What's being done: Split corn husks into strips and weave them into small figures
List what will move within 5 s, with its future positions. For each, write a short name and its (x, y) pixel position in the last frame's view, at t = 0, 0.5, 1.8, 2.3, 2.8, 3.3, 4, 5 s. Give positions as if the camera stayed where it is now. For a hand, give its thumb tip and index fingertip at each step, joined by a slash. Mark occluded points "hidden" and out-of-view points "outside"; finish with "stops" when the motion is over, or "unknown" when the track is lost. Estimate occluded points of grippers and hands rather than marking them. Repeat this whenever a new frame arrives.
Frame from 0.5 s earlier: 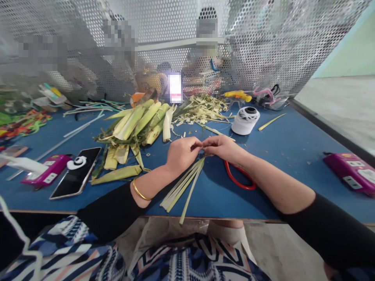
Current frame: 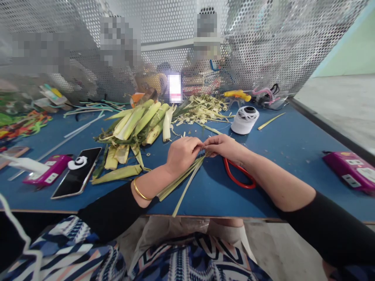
left hand: (199, 146)/(201, 150) (200, 146)/(201, 149) (193, 141)/(192, 142) (194, 142)/(193, 144) (197, 144)/(197, 146) (203, 148)/(200, 153) (203, 153)/(205, 156) (203, 147)/(203, 153)

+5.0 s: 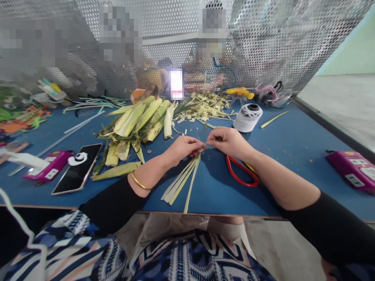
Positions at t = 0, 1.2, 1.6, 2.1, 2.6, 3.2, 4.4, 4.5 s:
tied bunch of corn husk strips: (186, 175) (186, 175) (187, 173) (186, 172) (186, 172) (188, 170) (185, 166) (185, 165)
left hand: (205, 145)/(204, 150) (204, 150)/(203, 148) (202, 150)/(203, 148) (197, 147)/(203, 145) (198, 144)/(201, 145) (202, 143)/(202, 144) (190, 135)/(189, 141) (192, 133)/(192, 139)
right hand: (207, 142)/(209, 146) (208, 142)/(202, 138) (206, 149)/(196, 142) (206, 149)/(199, 144) (205, 148)/(198, 142) (202, 145)/(204, 148) stops

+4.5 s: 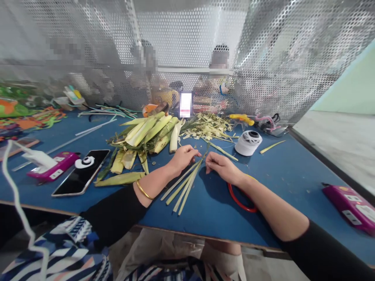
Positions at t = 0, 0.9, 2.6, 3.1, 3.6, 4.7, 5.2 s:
tied bunch of corn husk strips: (188, 180) (187, 184) (173, 159) (171, 160) (171, 156) (177, 153) (176, 166)
scissors with red and yellow handles: (239, 193) (239, 193) (235, 179) (222, 161) (220, 167) (222, 167) (223, 167)
left hand: (198, 151)/(197, 156) (203, 154)/(199, 159) (189, 139)/(189, 142) (187, 137)/(185, 139) (187, 137)/(185, 140) (190, 142)/(190, 147) (193, 138)/(189, 142)
right hand: (206, 164)/(209, 167) (202, 163)/(201, 159) (238, 180)/(237, 179) (218, 170)/(212, 161) (235, 146)/(207, 166) (226, 150)/(203, 170) (212, 166)/(219, 168)

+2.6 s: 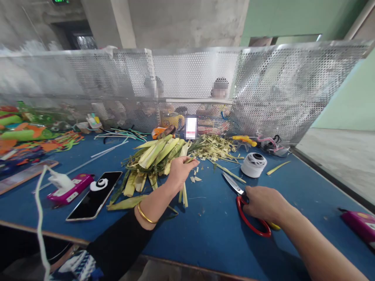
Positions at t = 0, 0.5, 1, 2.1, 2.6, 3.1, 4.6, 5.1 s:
tied bunch of corn husk strips: (184, 181) (182, 181) (182, 178) (188, 175) (188, 188) (194, 199) (198, 193) (215, 186)
scissors with red and yellow handles: (247, 203) (233, 184) (234, 191) (236, 192) (234, 191) (232, 198) stops
left hand: (199, 161)/(199, 164) (196, 159)/(194, 161) (196, 160)/(195, 162) (200, 164)/(200, 169) (203, 161)/(199, 164) (215, 173)/(207, 177) (197, 164)/(206, 164) (194, 159)/(202, 162)
right hand: (250, 204)/(249, 203) (228, 193)/(222, 183) (244, 169)/(219, 189) (235, 173)/(215, 193) (222, 188)/(229, 191) (208, 181)/(206, 183) unknown

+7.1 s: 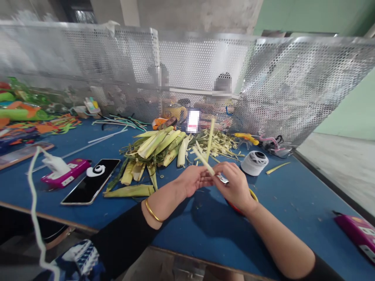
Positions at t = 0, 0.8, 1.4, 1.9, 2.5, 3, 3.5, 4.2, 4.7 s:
tied bunch of corn husk strips: (207, 160) (215, 169) (206, 172) (211, 171) (218, 174) (204, 186) (213, 183) (205, 177) (215, 180)
left hand: (211, 167)/(214, 171) (219, 169)/(223, 178) (209, 163)/(214, 168) (208, 164)/(212, 165) (214, 168)/(221, 176) (204, 161)/(210, 163) (216, 169)/(219, 176) (207, 164)/(211, 167) (218, 170)/(222, 176)
right hand: (214, 174)/(212, 177) (220, 165)/(214, 165) (220, 167)/(219, 172) (216, 165)/(213, 167) (221, 162)/(221, 169) (210, 182)/(205, 182) (222, 163)/(223, 170) (212, 178)/(216, 188) (223, 162)/(220, 166)

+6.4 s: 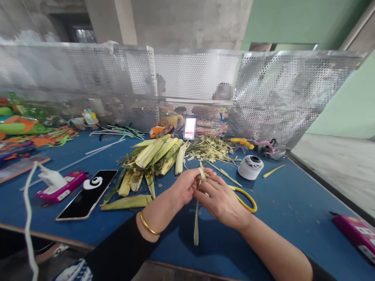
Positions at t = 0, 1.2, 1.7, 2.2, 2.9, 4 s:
tied bunch of corn husk strips: (200, 183) (203, 177) (212, 182) (214, 177) (216, 173) (217, 169)
right hand: (199, 194)/(197, 198) (211, 182)/(206, 183) (213, 172)/(219, 181) (217, 169)/(223, 179) (218, 171)/(224, 183) (230, 162)/(226, 168)

